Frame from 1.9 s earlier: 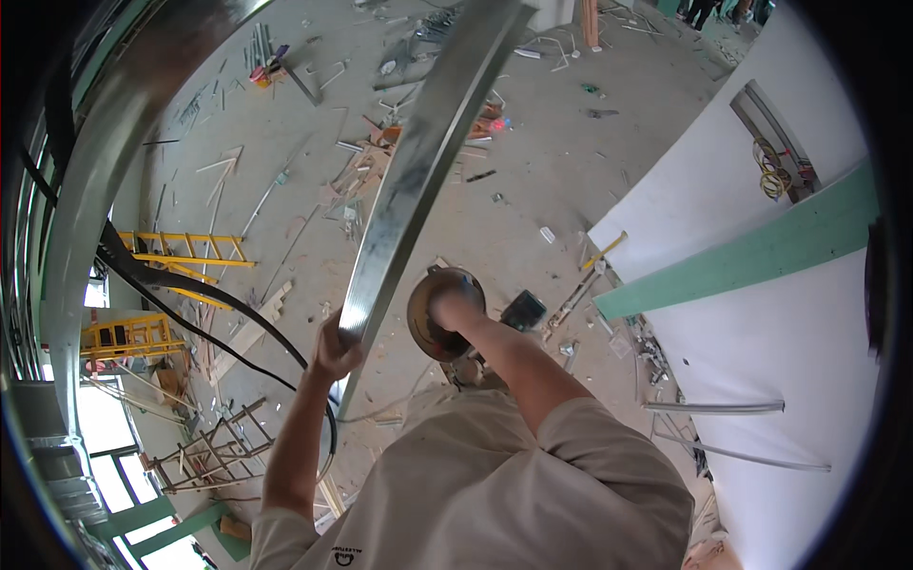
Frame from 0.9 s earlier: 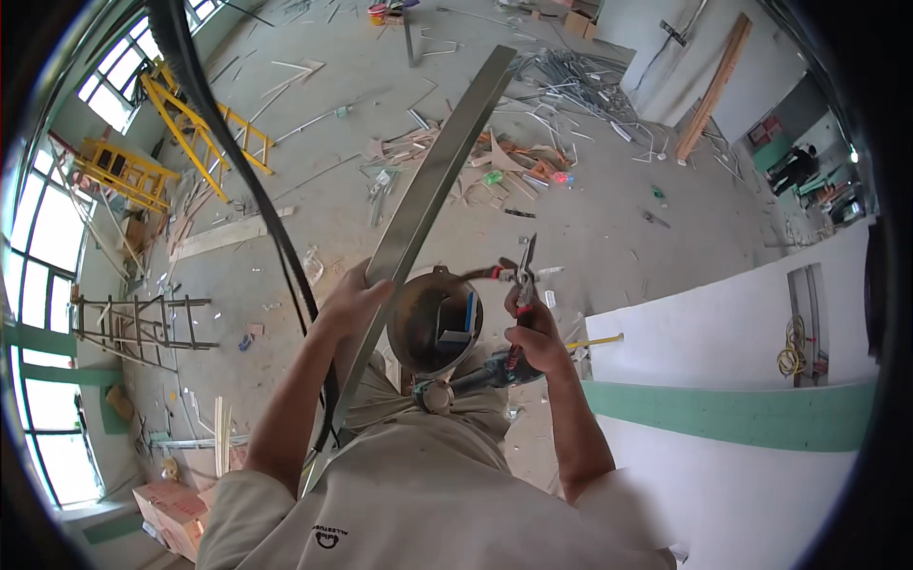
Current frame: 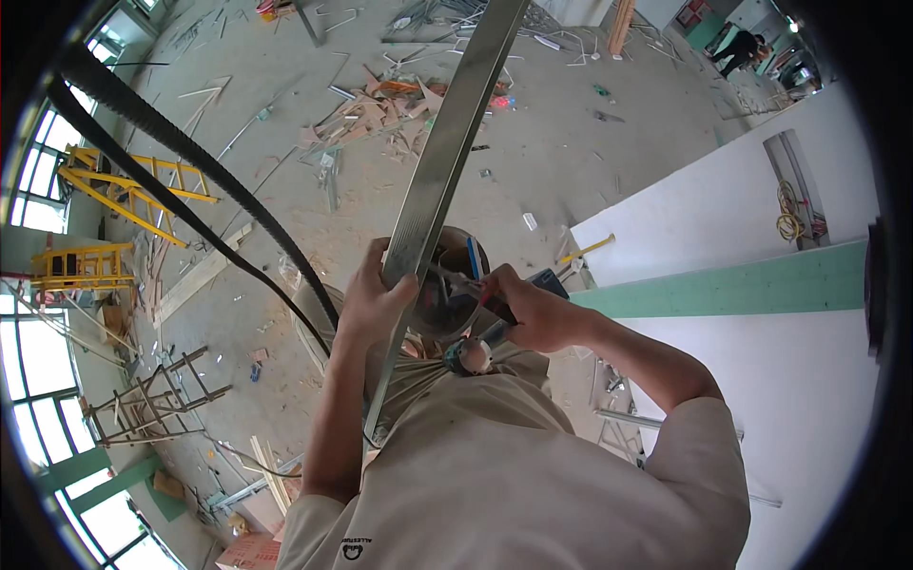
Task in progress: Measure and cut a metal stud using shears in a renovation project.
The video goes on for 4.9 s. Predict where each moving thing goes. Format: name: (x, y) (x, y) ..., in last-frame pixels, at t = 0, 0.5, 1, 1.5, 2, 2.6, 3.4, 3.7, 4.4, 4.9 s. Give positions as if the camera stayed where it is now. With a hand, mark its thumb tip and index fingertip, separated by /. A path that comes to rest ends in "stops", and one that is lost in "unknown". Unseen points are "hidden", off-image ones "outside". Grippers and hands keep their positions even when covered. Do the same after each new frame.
galvanized metal stud: (425, 214) (420, 230) (420, 231) (417, 240) (411, 244) (409, 248) (418, 251) (409, 247) (372, 230) (372, 224)
red-handled tin snips: (478, 291) (455, 295) (459, 277) (461, 280) (460, 281) (455, 284) (454, 289) (446, 286) (429, 269) (426, 264)
left hand: (407, 281)/(396, 245) (409, 285)/(395, 253) (420, 272)/(397, 253) (422, 272)/(393, 254) (420, 290)/(401, 265) (413, 304)/(400, 274) (420, 308)/(400, 273) (408, 299)/(407, 285) (369, 286)/(387, 265) (369, 289)/(387, 265)
right hand: (514, 328)/(489, 297) (503, 329)/(476, 295) (498, 307)/(479, 293) (493, 304)/(479, 296) (492, 304)/(483, 298) (488, 306)/(481, 301) (480, 309)/(478, 306) (474, 306)/(472, 300) (458, 293)/(455, 284) (451, 288)/(459, 285)

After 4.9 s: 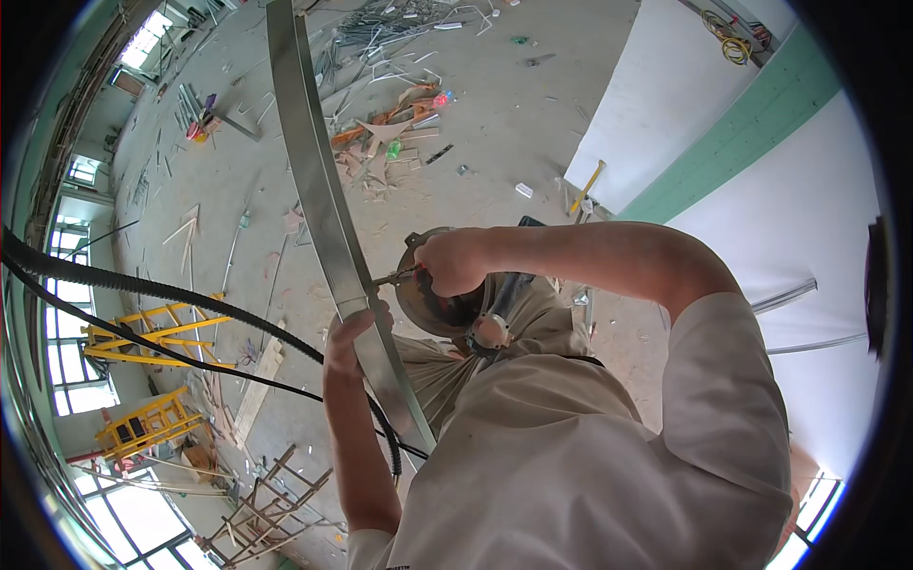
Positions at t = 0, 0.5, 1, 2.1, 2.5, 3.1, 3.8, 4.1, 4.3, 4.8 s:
galvanized metal stud: (342, 264) (344, 276) (339, 282) (355, 273) (349, 275) (332, 297) (429, 315) (458, 310) (449, 316) (482, 325)
red-handled tin snips: (405, 274) (404, 276) (381, 286) (401, 286) (402, 284) (320, 107) (397, 139) (428, 155) (523, 194) (570, 344)
left hand: (365, 319)/(376, 292) (359, 318)/(381, 295) (342, 326)/(375, 295) (358, 319)/(391, 299) (351, 321)/(387, 298) (320, 355)/(383, 323) (359, 337)/(481, 314) (382, 263)/(436, 245) (389, 263)/(417, 251) (421, 252)/(450, 243)
right hand: (436, 283)/(447, 278) (441, 283)/(441, 278) (420, 299)/(430, 292) (439, 292)/(449, 287) (442, 291)/(451, 286) (279, 154)/(305, 168) (372, 164)/(377, 174) (416, 183)/(417, 194) (523, 241)/(501, 212) (600, 363)/(552, 333)

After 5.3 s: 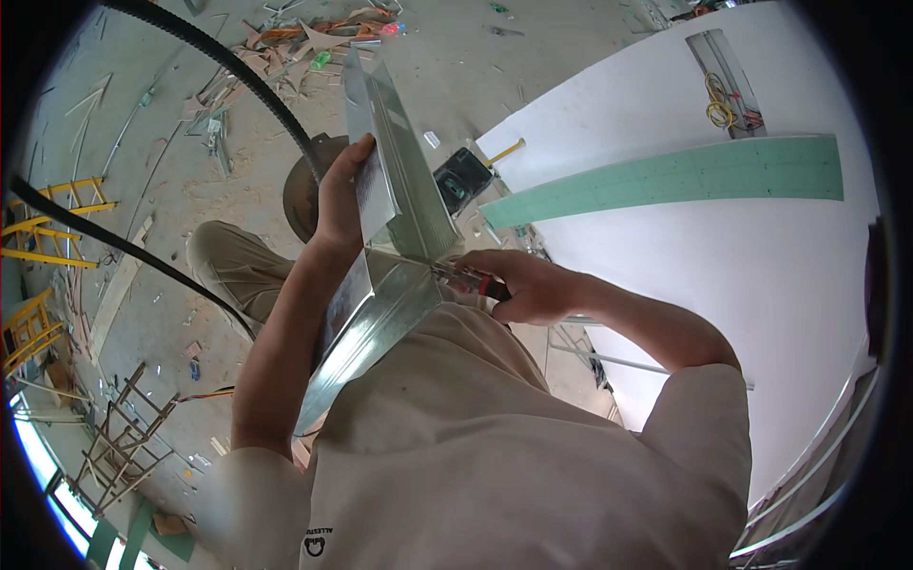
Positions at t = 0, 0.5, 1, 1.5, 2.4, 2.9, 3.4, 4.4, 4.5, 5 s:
red-handled tin snips: (471, 279) (469, 289) (464, 279) (456, 279) (453, 274) (448, 280) (446, 270) (451, 262) (448, 263) (441, 271)
right hand: (500, 311)/(455, 278) (498, 315)/(456, 283) (499, 306)/(476, 295) (486, 303)/(473, 297) (477, 299)/(458, 293) (465, 307)/(446, 300) (467, 299)/(454, 294) (473, 289)/(459, 284) (470, 287)/(459, 282) (457, 301)/(452, 298)

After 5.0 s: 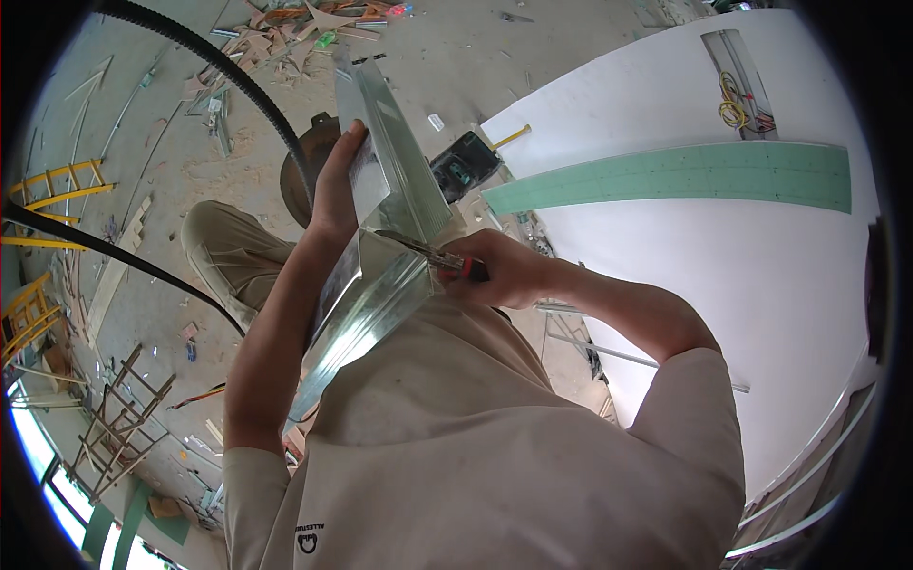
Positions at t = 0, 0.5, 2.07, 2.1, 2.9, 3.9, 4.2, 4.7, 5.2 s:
galvanized metal stud: (392, 232) (394, 232) (385, 219) (388, 216) (356, 323) (385, 291) (391, 294) (375, 281) (366, 309)
red-handled tin snips: (442, 259) (436, 262) (546, 179) (543, 175) (523, 123) hidden hidden hidden hidden
left hand: (355, 130)/(386, 131) (355, 129)/(392, 130) (326, 115)/(417, 103) (324, 115)/(413, 101) (421, 177)/(416, 126) (357, 250)/(447, 223) (359, 272)/(449, 237) (339, 300)/(420, 267) (343, 314)/(431, 281)
right hand: (458, 292)/(452, 288) (445, 294)/(439, 290) (502, 223)/(500, 207) (498, 217)/(496, 200) (473, 189)/(492, 137) unknown

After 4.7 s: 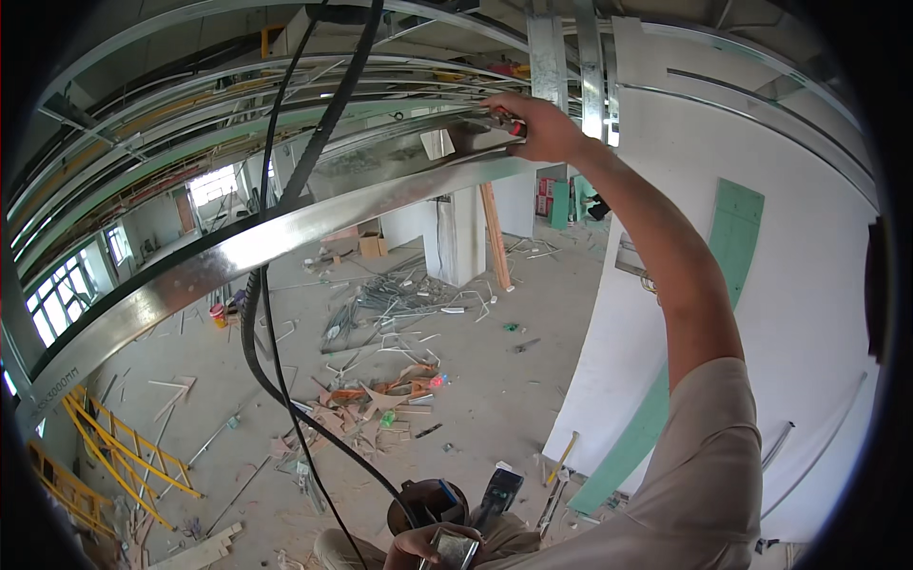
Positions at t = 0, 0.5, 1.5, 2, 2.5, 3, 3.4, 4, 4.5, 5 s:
galvanized metal stud: (454, 550) (450, 560) (421, 542) (453, 541) (470, 526) (470, 525) (469, 525) (472, 532) (465, 534) (464, 535)
red-handled tin snips: (499, 121) (481, 132) (483, 491) (532, 509) (516, 519) (510, 518) stops
left hand: (434, 559)/(480, 541) (436, 561)/(485, 543) (414, 496)/(440, 488) (486, 529)/(477, 505) (503, 530)/(465, 509) (502, 530)/(462, 509) (500, 531)/(463, 507) (498, 537)/(467, 507) (486, 540)/(473, 521) (484, 539)/(476, 521)
right hand: (512, 146)/(487, 107) (529, 148)/(485, 144) (491, 519)/(483, 511) (556, 532)/(534, 517) (540, 532)/(523, 509) (536, 530)/(518, 508) (536, 528)/(517, 506) (538, 524)/(524, 512) (541, 520)/(531, 513) (538, 521)/(529, 518)

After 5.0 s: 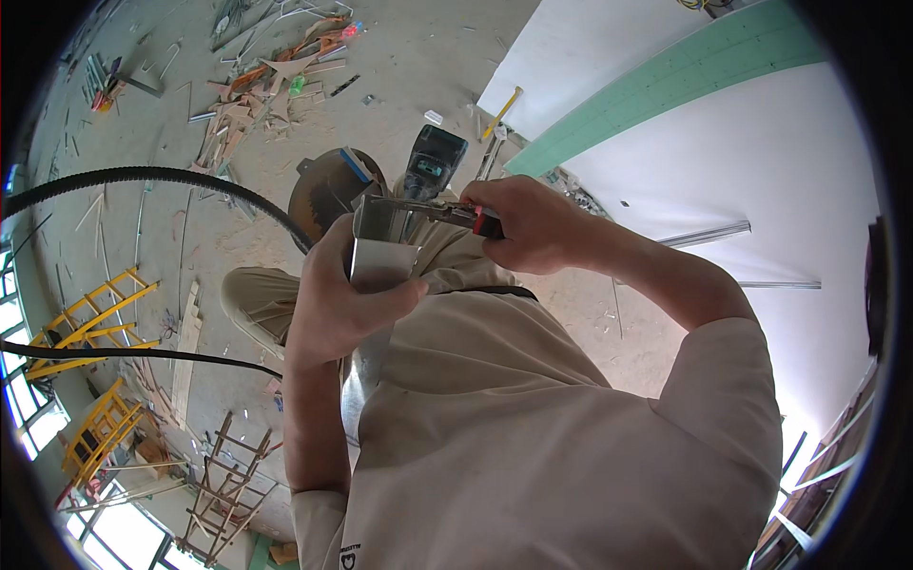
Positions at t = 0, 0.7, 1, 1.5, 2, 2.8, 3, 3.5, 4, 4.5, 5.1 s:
galvanized metal stud: (377, 278) (356, 317) (339, 300) (358, 284) (372, 290) (381, 289) (381, 289) (380, 290) (380, 291) (382, 292) (376, 299)
red-handled tin snips: (454, 214) (442, 205) (438, 207) (468, 214) (487, 229) (482, 228) (477, 229) (477, 231) (476, 231) (475, 228) (468, 235)
left hand: (414, 288)/(395, 241) (389, 290)/(394, 239) (322, 307)/(374, 239) (342, 245)/(393, 190) (358, 256)/(414, 212) (371, 256)/(408, 211) (373, 253)/(426, 218) (373, 259)/(408, 214) (376, 263)/(413, 216) (373, 262)/(413, 212) (359, 274)/(434, 229)
right hand: (503, 235)/(486, 226) (485, 227)/(477, 215) (478, 221)/(464, 207) (510, 243)/(488, 237) (522, 257)/(503, 249) (522, 255)/(503, 247) (511, 265)/(490, 255) (512, 264)/(492, 256) (506, 261)/(488, 252) (510, 254)/(491, 250) (496, 255)/(476, 246)

